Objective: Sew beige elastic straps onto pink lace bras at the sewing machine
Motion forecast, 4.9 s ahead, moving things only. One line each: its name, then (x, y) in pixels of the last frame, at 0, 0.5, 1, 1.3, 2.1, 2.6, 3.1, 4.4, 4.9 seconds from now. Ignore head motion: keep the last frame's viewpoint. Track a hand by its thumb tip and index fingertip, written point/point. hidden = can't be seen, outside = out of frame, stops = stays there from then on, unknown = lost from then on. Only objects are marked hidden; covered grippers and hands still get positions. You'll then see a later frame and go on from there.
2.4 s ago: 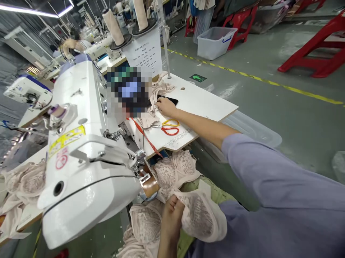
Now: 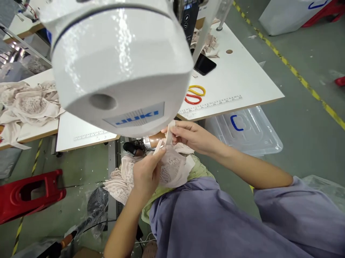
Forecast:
pink lace bra: (174, 166) (164, 165) (166, 162) (165, 161) (164, 162) (166, 161) (172, 151) (171, 149) (176, 147)
beige elastic strap: (170, 134) (162, 141) (164, 140) (165, 140) (166, 139) (166, 139) hidden hidden hidden
left hand: (159, 159)/(163, 149) (153, 149)/(158, 143) (154, 147)/(160, 141) (154, 143)/(159, 139) (155, 142)/(160, 142) (155, 142)/(159, 139) (152, 148)/(156, 144) (173, 152)/(162, 135) (169, 148)/(163, 133)
right hand: (169, 130)/(163, 136) (152, 119)/(158, 121) unknown

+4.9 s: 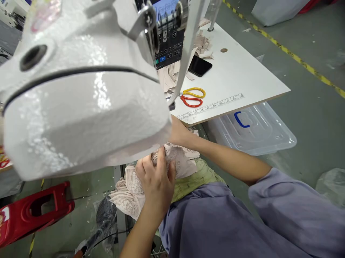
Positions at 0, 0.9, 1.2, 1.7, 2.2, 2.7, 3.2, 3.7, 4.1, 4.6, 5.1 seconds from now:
pink lace bra: (177, 161) (169, 164) (167, 167) (167, 165) (180, 173) (184, 189) (181, 185) (166, 185) (175, 184) (160, 179) (162, 180)
beige elastic strap: hidden hidden (160, 149) (161, 145) (162, 155) (162, 180) (95, 187) (147, 184) (160, 178) (161, 178) (167, 182)
left hand: (170, 162)/(162, 147) (150, 156)/(147, 148) (154, 159)/(145, 153) (150, 161)/(148, 157) (156, 172)/(160, 171) (151, 170)/(160, 176) (49, 188)/(48, 193) (143, 181)/(148, 185) (172, 185)/(169, 188) (166, 177)/(170, 168) (175, 188)/(177, 192)
right hand: (156, 129)/(155, 128) (166, 141)/(166, 137) (163, 150)/(165, 142) (163, 151)/(166, 144) (170, 154)/(168, 151) (184, 184)/(178, 181) (200, 175)/(198, 177) (177, 182)/(178, 180) (174, 179)/(176, 180) (167, 175)/(168, 175) (177, 188)/(176, 186)

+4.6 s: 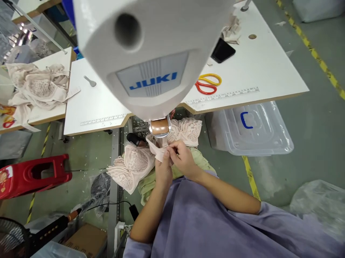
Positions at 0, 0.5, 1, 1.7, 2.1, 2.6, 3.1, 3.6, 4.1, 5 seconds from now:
pink lace bra: (161, 151) (163, 151) (157, 147) (160, 148) (160, 147) (159, 145) (168, 145) (168, 142) (165, 142) (155, 131)
beige elastic strap: (162, 150) (167, 153) (167, 144) (175, 146) (170, 145) (172, 141) (183, 147) (183, 143) (184, 138) (170, 121)
left hand: (167, 149)/(171, 144) (175, 157)/(175, 162) (166, 146)/(168, 145) (171, 151)/(171, 146) (171, 150)/(172, 149) (168, 149)/(170, 153) (179, 150)/(181, 149) (178, 146)/(176, 148) (164, 146)/(165, 141) (157, 143)/(163, 129)
right hand: (167, 148)/(168, 149) (176, 160)/(175, 158) (174, 150)/(170, 150) (172, 150)/(172, 150) (173, 149)/(172, 153) (178, 146)/(174, 147) (182, 149)/(180, 146) (180, 146)/(178, 150) (181, 142)/(178, 144) (169, 123)/(178, 126)

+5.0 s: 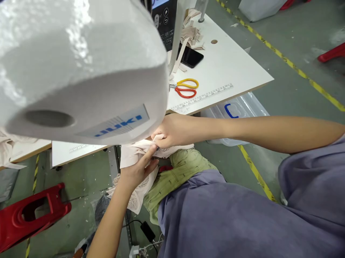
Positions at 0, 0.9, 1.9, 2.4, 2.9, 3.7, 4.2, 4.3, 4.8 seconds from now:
pink lace bra: (147, 150) (146, 152) (147, 149) (154, 146) (153, 146) (156, 144) (184, 155) (192, 156) (172, 159)
beige elastic strap: (159, 137) (157, 137) hidden hidden hidden hidden hidden hidden (163, 157)
left hand: (152, 160)/(154, 146) (157, 161)/(155, 143) (159, 156)/(150, 140) (160, 153)/(147, 138) (162, 153)/(150, 138) (161, 154)/(132, 141) (195, 189)/(197, 170) (186, 179)/(188, 164) (164, 160)/(165, 169)
right hand: (158, 141)/(167, 143) (164, 141)/(156, 143) unknown

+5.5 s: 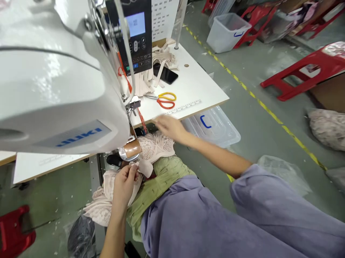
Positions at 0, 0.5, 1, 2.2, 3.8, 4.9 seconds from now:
pink lace bra: (143, 168) (138, 171) (136, 175) (131, 180) (131, 161) (129, 157)
red and yellow scissors: (163, 100) (172, 137) (158, 175) (156, 176) (158, 107) (158, 107)
left hand: (138, 163)/(139, 175) (129, 170)/(134, 171) (130, 172)/(133, 177) (125, 175)/(130, 182) (151, 178)/(132, 157) (137, 167)/(129, 151)
right hand: (156, 124)/(151, 123) (177, 139)/(172, 133) (162, 180)/(155, 169) (156, 181)/(149, 174) (136, 147)/(139, 148) (127, 131)/(126, 131)

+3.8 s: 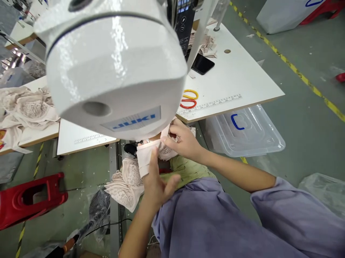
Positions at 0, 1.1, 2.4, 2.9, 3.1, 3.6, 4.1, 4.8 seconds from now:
pink lace bra: (156, 152) (153, 148) (160, 146) (161, 144) (159, 147) (174, 143) (182, 140) (182, 140)
pink lace bra: (132, 174) (132, 174) (132, 174) (132, 174) (132, 174) (132, 174) (132, 174) (156, 190)
left hand: (176, 172)/(156, 148) (161, 158)/(154, 142) (163, 157)/(158, 140) (168, 157)/(146, 138) (177, 163)/(152, 143) unknown
right hand: (164, 138)/(167, 140) (155, 121)/(153, 121) (163, 119)/(162, 118) (166, 122)/(164, 120) (170, 131)/(168, 128) unknown

